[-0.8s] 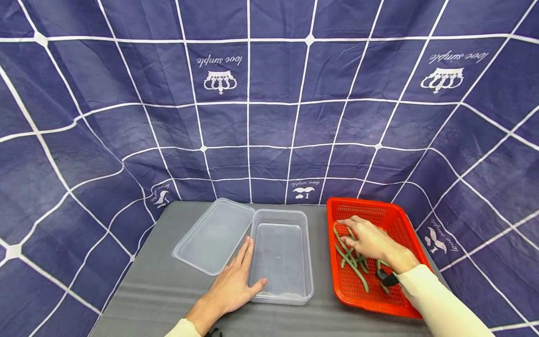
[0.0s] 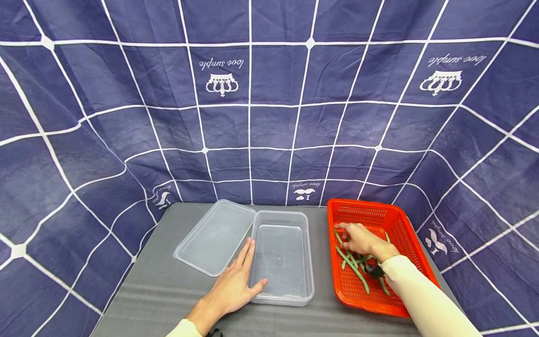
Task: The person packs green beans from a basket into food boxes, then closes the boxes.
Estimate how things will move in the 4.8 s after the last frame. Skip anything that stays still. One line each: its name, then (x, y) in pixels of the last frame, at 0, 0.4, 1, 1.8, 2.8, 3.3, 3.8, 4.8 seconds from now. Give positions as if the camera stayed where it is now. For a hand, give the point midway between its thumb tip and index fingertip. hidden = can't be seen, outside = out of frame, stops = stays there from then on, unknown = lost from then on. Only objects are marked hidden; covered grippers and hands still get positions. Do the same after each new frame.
green bean: (341, 242) (341, 242) (341, 239) (351, 222) (322, 215) (306, 217) (288, 219) (276, 220)
right hand: (338, 240) (337, 242) (341, 238) (348, 220) (319, 213) (302, 217) (284, 221) (273, 222)

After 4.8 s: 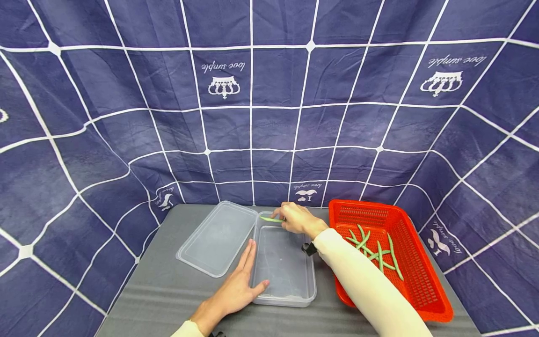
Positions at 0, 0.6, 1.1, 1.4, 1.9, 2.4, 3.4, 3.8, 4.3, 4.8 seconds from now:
green bean: (278, 221) (283, 233) stops
green bean: (357, 270) (357, 270) (357, 270) (357, 270) (357, 270) (355, 269) (357, 264) (357, 249) (350, 231) (328, 223)
right hand: (275, 224) (286, 221) (312, 219) (330, 221) (344, 249) (345, 262) (351, 257) (353, 247) (348, 233) (325, 224)

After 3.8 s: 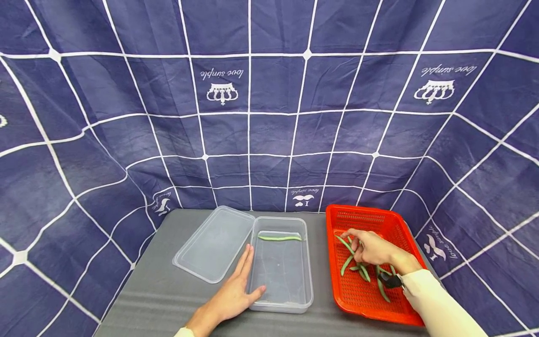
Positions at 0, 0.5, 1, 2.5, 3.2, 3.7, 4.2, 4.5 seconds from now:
green bean: (354, 255) (347, 236) (325, 229) (277, 223) (279, 233) stops
right hand: (350, 252) (345, 238) (322, 229) (273, 225) (274, 223) (287, 220) (307, 219) (318, 221)

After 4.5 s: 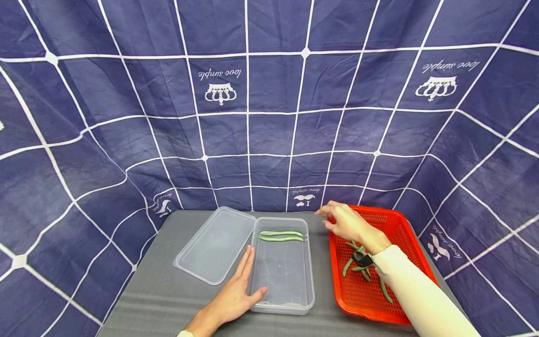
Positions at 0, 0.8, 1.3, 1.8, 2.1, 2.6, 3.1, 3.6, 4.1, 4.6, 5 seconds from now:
green bean: (352, 259) (352, 259) (355, 253) (355, 254) (354, 251) (353, 242) (346, 235) (325, 232) (305, 230) (290, 230) (280, 231)
right hand: (319, 221) (353, 243) (355, 262) (356, 260) (354, 255) (353, 247) (345, 240) (328, 235) (307, 233) (293, 233) (282, 235)

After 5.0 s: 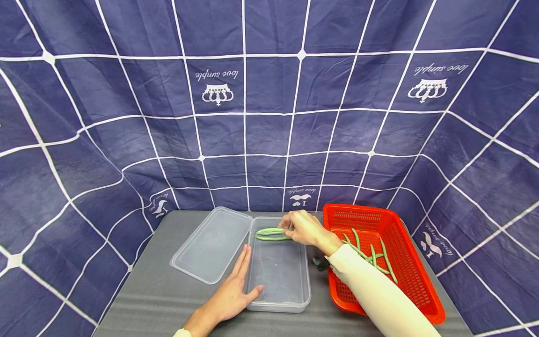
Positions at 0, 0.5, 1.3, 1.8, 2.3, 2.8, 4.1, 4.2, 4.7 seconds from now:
green bean: (277, 229) (272, 231) (273, 243) stops
green bean: (374, 258) (374, 258) (374, 258) (374, 258) (374, 258) (374, 258) (376, 270) (376, 269) (369, 260)
right hand: (278, 234) (273, 234) (277, 235) (291, 229) (315, 228) (342, 237) (370, 260) (371, 259) (369, 249)

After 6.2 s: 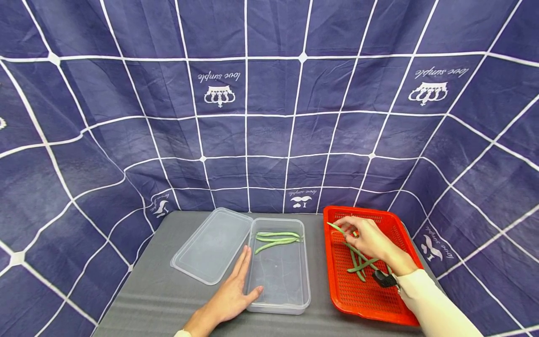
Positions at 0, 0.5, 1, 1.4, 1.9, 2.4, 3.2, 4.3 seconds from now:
green bean: (349, 238) (336, 232) (320, 228) (301, 228) (284, 231) (275, 236) (269, 241) (273, 256)
right hand: (341, 234) (328, 231) (311, 229) (296, 230) (280, 233) (267, 239) (263, 245) (268, 241)

